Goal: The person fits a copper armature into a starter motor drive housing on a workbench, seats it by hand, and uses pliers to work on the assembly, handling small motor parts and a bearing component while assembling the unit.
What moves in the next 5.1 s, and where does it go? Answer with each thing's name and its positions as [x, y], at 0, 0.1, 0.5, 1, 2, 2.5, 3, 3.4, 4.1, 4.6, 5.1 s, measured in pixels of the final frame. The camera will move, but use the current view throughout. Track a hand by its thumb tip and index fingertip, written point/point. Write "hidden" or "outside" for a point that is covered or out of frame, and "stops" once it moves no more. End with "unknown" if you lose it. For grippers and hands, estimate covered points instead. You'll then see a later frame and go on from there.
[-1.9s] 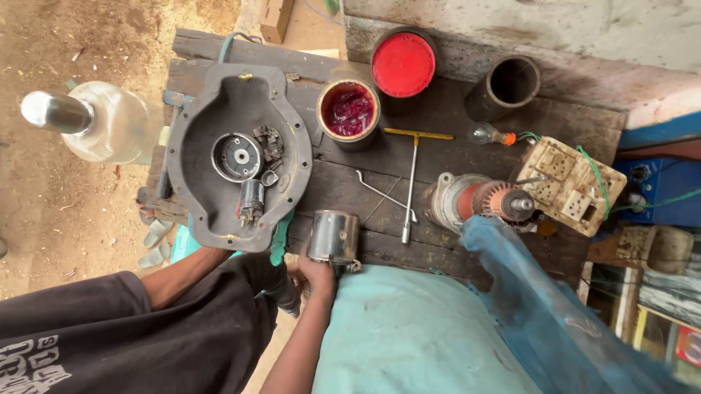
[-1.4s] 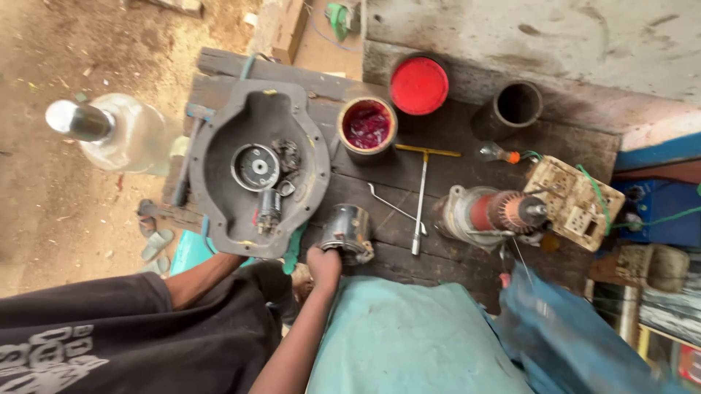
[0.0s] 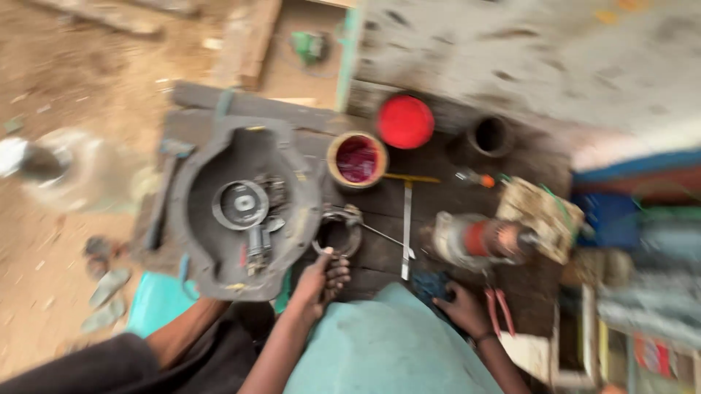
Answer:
open jar of red grease: [357, 161] [357, 161] [357, 161] [350, 164] [338, 109] stops
grey cast metal pan holding small parts: [248, 209] [248, 209] [248, 209] [248, 209] [249, 207] [245, 201] [229, 204] [228, 201] [244, 219] [242, 219] [228, 215]
small dark cylindrical plunger: hidden hidden hidden hidden hidden hidden hidden hidden hidden [316, 169] [404, 259]
left hand: [332, 250]/[346, 266] [333, 252]/[346, 265] [341, 250]/[348, 274] [372, 188]/[323, 165] [332, 183]/[310, 161] [301, 252]/[297, 214] [270, 252]/[273, 225] [270, 256]/[267, 224] [283, 269]/[276, 237] [283, 269]/[274, 237] [313, 265]/[295, 232]
right hand: [435, 300]/[446, 292] [434, 301]/[445, 293] [435, 299]/[446, 291] [437, 300]/[446, 296] [435, 299]/[444, 296] [434, 294]/[443, 292] [439, 293]/[447, 288] [437, 292]/[435, 279] [282, 147]/[278, 138] [310, 167]/[311, 164] [417, 266]/[410, 247]

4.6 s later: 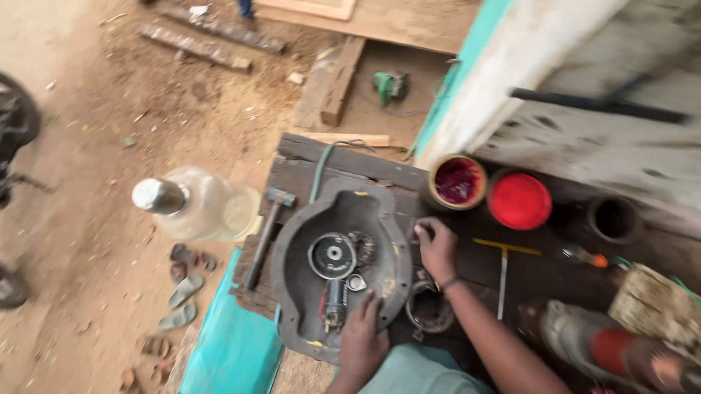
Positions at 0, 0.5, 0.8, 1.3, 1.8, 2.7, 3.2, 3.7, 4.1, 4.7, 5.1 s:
copper armature with drive housing: [608, 348] [608, 348] [608, 348] [608, 348] [594, 340] [582, 345] [592, 350] [595, 348] [594, 349] [573, 340] [571, 338]
small dark cylindrical plunger: [423, 231] [556, 389] outside outside outside [666, 377] [657, 367] [662, 366] [661, 370] [642, 364] [633, 355]
left hand: [381, 332]/[377, 298] [424, 345]/[409, 306] outside outside outside/[675, 357] outside/[654, 351] outside/[670, 359] outside/[669, 358] outside/[663, 356] outside/[660, 351] [644, 391]/[643, 339]
right hand: [417, 228]/[418, 224] outside/[579, 390] outside outside outside outside/[698, 380] [672, 385]/[681, 371] [677, 393]/[683, 378] outside/[679, 375] [652, 374]/[660, 350] [649, 364]/[647, 348]

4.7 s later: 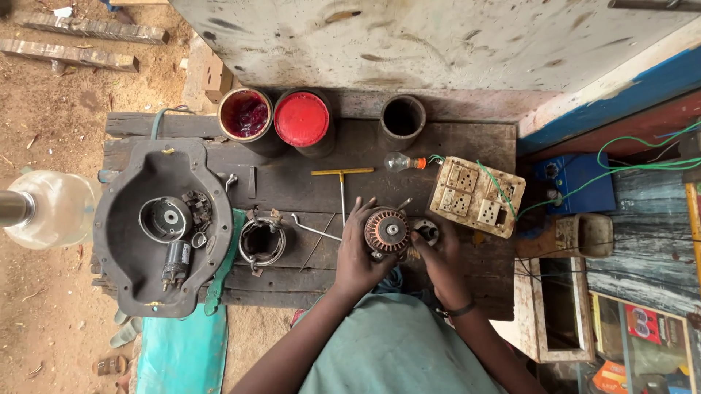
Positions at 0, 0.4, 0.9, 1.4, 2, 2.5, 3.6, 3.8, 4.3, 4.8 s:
copper armature with drive housing: [387, 231] [389, 230] [390, 225] [390, 214] [384, 201] [380, 202] [382, 207] [381, 208] [400, 199] [411, 199]
left hand: [401, 249]/[378, 207] [396, 248]/[376, 203] [387, 240]/[382, 196] [377, 231]/[370, 186] [366, 226]/[359, 175] [359, 229]/[363, 181] [362, 236]/[364, 187] [363, 236]/[361, 187] [318, 251]/[317, 221] [186, 232]/[186, 227]
right hand: [415, 234]/[425, 214] [416, 228]/[420, 216] [414, 232]/[416, 226] [387, 245]/[399, 234] [366, 246]/[379, 229] [404, 239]/[424, 217] [414, 232]/[420, 216] [412, 236]/[418, 219] [415, 237]/[430, 206] [402, 242]/[427, 220]

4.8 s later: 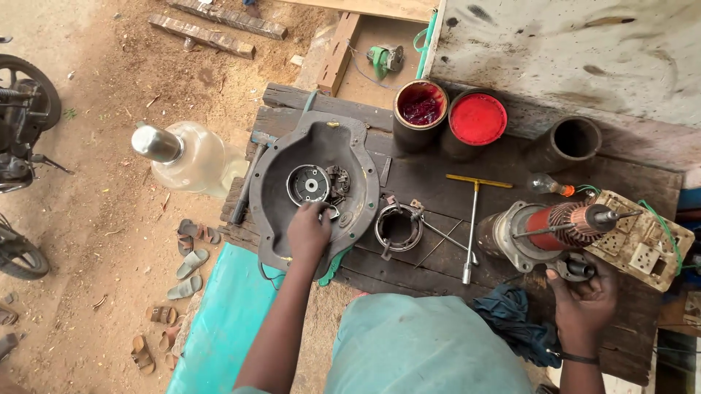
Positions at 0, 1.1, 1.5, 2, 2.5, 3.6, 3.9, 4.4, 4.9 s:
copper armature with drive housing: [548, 232] [541, 235] [537, 233] [544, 239] [541, 236] [543, 230] [547, 228] [561, 225] [547, 210]
small dark cylindrical plunger: [578, 267] [576, 272] [570, 268] [578, 276] [577, 273] [544, 279] [548, 278] [560, 272] [547, 258]
small steel pivot pin: hidden hidden hidden hidden hidden [427, 231] [520, 299] [564, 301] [578, 278]
left hand: [327, 211]/[326, 206] [340, 207]/[331, 209] [325, 210]/[326, 202] [337, 208]/[332, 205] [339, 209]/[330, 206] [428, 236]/[428, 236] [527, 305]/[524, 300] [571, 306]/[567, 298] [541, 270]/[547, 247]
right hand: [550, 272]/[584, 256] [539, 265]/[582, 258] [534, 265]/[581, 252] [537, 267]/[583, 260] [536, 266]/[581, 258] [524, 287]/[549, 270] [550, 297]/[552, 269] [569, 309]/[557, 293] [584, 283]/[582, 270]

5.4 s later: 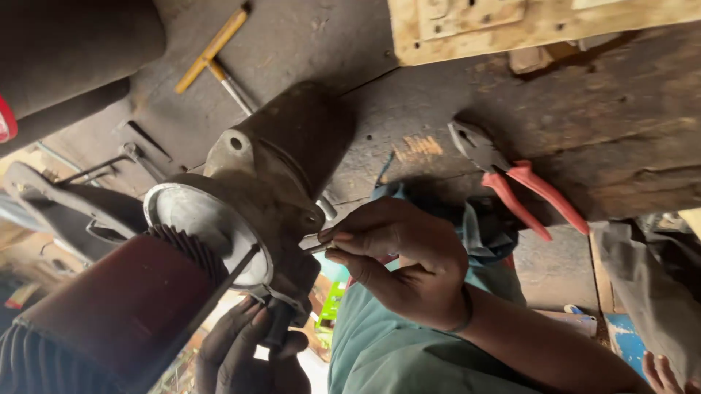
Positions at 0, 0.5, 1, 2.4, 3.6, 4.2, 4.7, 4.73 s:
copper armature with drive housing: [181, 263] [152, 300] [121, 319] [145, 360] [183, 335] [215, 318] [127, 370] [112, 389]
small dark cylindrical plunger: [276, 323] [278, 329] [237, 377] outside [270, 384] outside outside outside
small steel pivot pin: [318, 248] [290, 258] [279, 274] [299, 276] hidden hidden hidden hidden
left hand: [288, 312]/[257, 310] [297, 332]/[257, 334] [262, 364]/[209, 377] [268, 392]/outside [296, 364]/[252, 375] [308, 371]/[170, 393] outside outside
right hand: [335, 254]/[343, 243] [297, 266]/[309, 258] [285, 273]/[290, 267] [302, 275]/[318, 275] [295, 297]/[300, 286] [171, 232]/[174, 216] [125, 287]/[82, 233] [81, 308]/[44, 253]

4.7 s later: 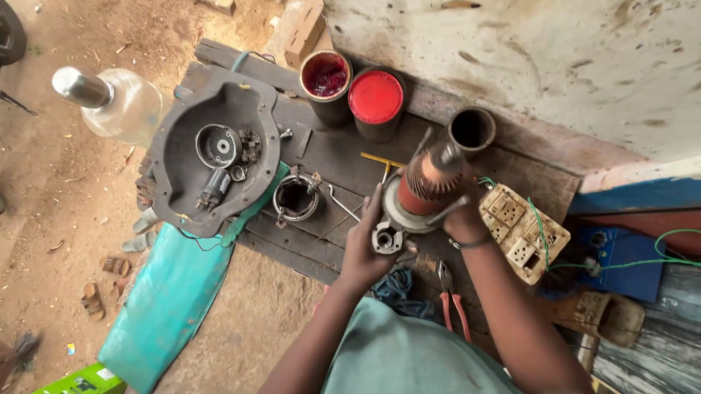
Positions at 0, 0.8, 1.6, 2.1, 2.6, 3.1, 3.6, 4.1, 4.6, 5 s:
copper armature with drive housing: [424, 189] [388, 203] [382, 199] stops
small dark cylindrical plunger: [384, 239] [373, 250] [376, 244] stops
left hand: [417, 245]/[376, 186] [400, 257]/[385, 213] [396, 245]/[360, 215] [394, 246]/[370, 220] [375, 239]/[386, 237] [379, 243]/[388, 242] stops
right hand: [446, 171]/[441, 154] [408, 179]/[416, 187] [394, 175]/[408, 178] [390, 173]/[404, 178] [387, 171]/[400, 176] [384, 172]/[396, 179] [383, 172]/[397, 179] [384, 173]/[397, 179] [382, 171]/[394, 175] [376, 172]/[388, 174]

